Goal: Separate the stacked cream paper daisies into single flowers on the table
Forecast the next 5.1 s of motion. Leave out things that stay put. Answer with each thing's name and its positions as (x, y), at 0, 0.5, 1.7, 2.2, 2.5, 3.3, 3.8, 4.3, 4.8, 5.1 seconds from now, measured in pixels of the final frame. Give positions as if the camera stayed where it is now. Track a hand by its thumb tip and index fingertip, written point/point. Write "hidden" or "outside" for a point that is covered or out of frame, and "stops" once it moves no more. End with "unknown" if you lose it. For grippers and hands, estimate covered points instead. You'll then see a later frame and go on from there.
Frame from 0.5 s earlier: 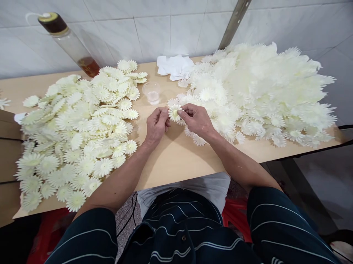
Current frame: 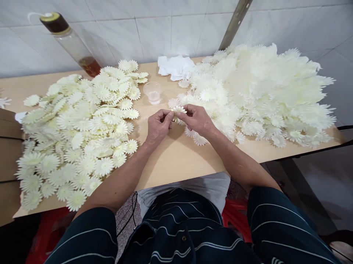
left hand: (177, 110)/(173, 117) (178, 110)/(174, 118) (172, 105)/(166, 111) (170, 104)/(165, 111) (175, 108)/(170, 112) (176, 111)/(173, 113) (173, 109)/(173, 110) (178, 113)/(174, 117) stops
right hand: (171, 114)/(183, 117) (172, 112)/(191, 119) (174, 114)/(184, 121) (191, 103)/(190, 101) (182, 103)/(183, 105) (172, 112)/(181, 119) (176, 112)/(192, 118) (171, 114)/(188, 121) (172, 111)/(190, 119) (170, 114)/(191, 120)

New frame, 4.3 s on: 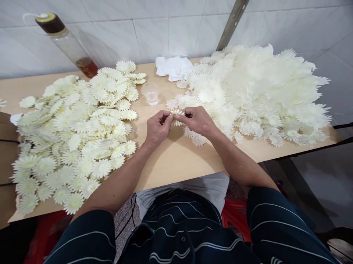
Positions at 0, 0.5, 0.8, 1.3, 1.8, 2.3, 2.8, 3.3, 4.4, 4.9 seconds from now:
layered cream paper daisy: (176, 114) (177, 112) (177, 114) (176, 115) (170, 113) (170, 113) (171, 112) (176, 113) (176, 114) (168, 111)
left hand: (176, 114)/(172, 118) (176, 112)/(173, 117) (176, 111)/(173, 118) (176, 111)/(173, 117) (170, 107)/(166, 115) (169, 106)/(164, 114) (172, 108)/(166, 114) (176, 111)/(172, 115) (177, 112)/(173, 119) (169, 105)/(164, 117)
right hand: (169, 114)/(187, 122) (170, 112)/(188, 119) (168, 115)/(189, 120) (168, 115)/(189, 121) (168, 121)/(187, 125) (185, 117)/(181, 115) (188, 104)/(185, 104) (168, 117)/(182, 120) (168, 113)/(183, 125) (171, 116)/(184, 123)

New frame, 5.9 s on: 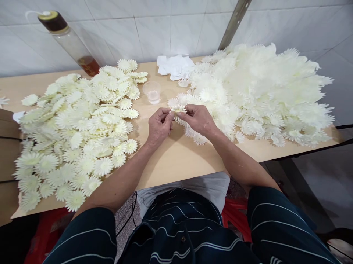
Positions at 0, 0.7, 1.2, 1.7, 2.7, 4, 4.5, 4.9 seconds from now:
layered cream paper daisy: (178, 111) (177, 112) (178, 111) (174, 116) (172, 113) (169, 110) (175, 111) (179, 113)
left hand: (178, 110)/(171, 114) (177, 110)/(171, 115) (178, 111)/(173, 115) (173, 106)/(170, 116) (172, 105)/(168, 115) (169, 103)/(164, 114) (174, 107)/(170, 114) (179, 110)/(172, 115)
right hand: (171, 111)/(190, 118) (168, 114)/(189, 119) (171, 110)/(188, 119) (168, 115)/(185, 125) (190, 105)/(188, 105) (175, 109)/(192, 120) (186, 100)/(187, 104) (172, 108)/(189, 118)

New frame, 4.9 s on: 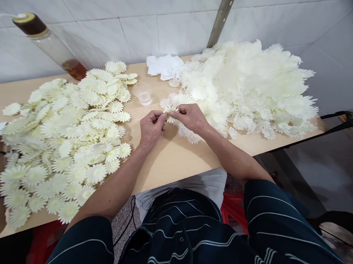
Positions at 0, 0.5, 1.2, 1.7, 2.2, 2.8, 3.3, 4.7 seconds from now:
layered cream paper daisy: (171, 114) (170, 117) (161, 110) (168, 113) (170, 113) (163, 112) (166, 113) (160, 112)
left hand: (171, 111)/(165, 116) (170, 111)/(166, 119) (162, 105)/(155, 112) (169, 109)/(163, 113) (170, 110)/(167, 115) (164, 106)/(160, 115) (167, 108)/(160, 114) (159, 104)/(158, 114)
right hand: (163, 110)/(181, 118) (161, 113)/(180, 123) (185, 111)/(180, 109) (163, 114)/(175, 118) (164, 111)/(179, 119) (167, 112)/(186, 118) (179, 104)/(186, 112) (164, 116)/(188, 120)

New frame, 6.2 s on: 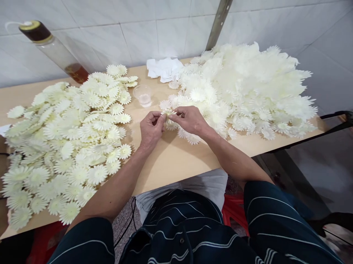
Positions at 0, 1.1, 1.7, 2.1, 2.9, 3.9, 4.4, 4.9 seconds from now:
layered cream paper daisy: (168, 116) (169, 117) (162, 114) (164, 116) (167, 117) (169, 118) (169, 122) (159, 117)
left hand: (169, 112)/(162, 117) (169, 114)/(165, 118) (158, 107)/(156, 114) (162, 108)/(160, 116) (165, 110)/(163, 116) (167, 110)/(165, 119) (169, 112)/(163, 120) (159, 105)/(156, 115)
right hand: (163, 114)/(171, 119) (160, 115)/(178, 122) (166, 114)/(179, 121) (168, 106)/(186, 120) (169, 107)/(173, 113) (160, 118)/(181, 121) (159, 120)/(177, 125) (163, 120)/(179, 123)

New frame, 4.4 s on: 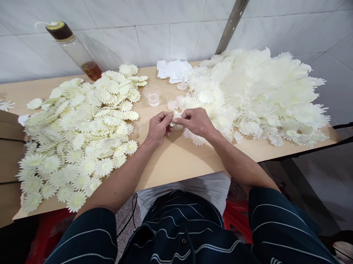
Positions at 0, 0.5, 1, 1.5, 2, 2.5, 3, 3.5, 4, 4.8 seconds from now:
layered cream paper daisy: (176, 121) (167, 116) (169, 116) (170, 117) (170, 117) (170, 118) (170, 118) (170, 118) (176, 124) (175, 123)
left hand: (177, 112)/(171, 119) (168, 104)/(163, 114) (171, 106)/(166, 115) (172, 107)/(166, 116) (173, 107)/(166, 116) (173, 107)/(166, 116) (173, 107)/(166, 116) (173, 108)/(167, 116) (182, 116)/(176, 121) (181, 115)/(175, 117)
right hand: (167, 118)/(184, 124) (171, 118)/(186, 123) (177, 110)/(185, 117) (177, 109)/(181, 110) (182, 113)/(183, 110) (183, 117)/(184, 114) (189, 117)/(184, 112) (178, 105)/(188, 114) (176, 110)/(189, 119) (178, 111)/(188, 115)

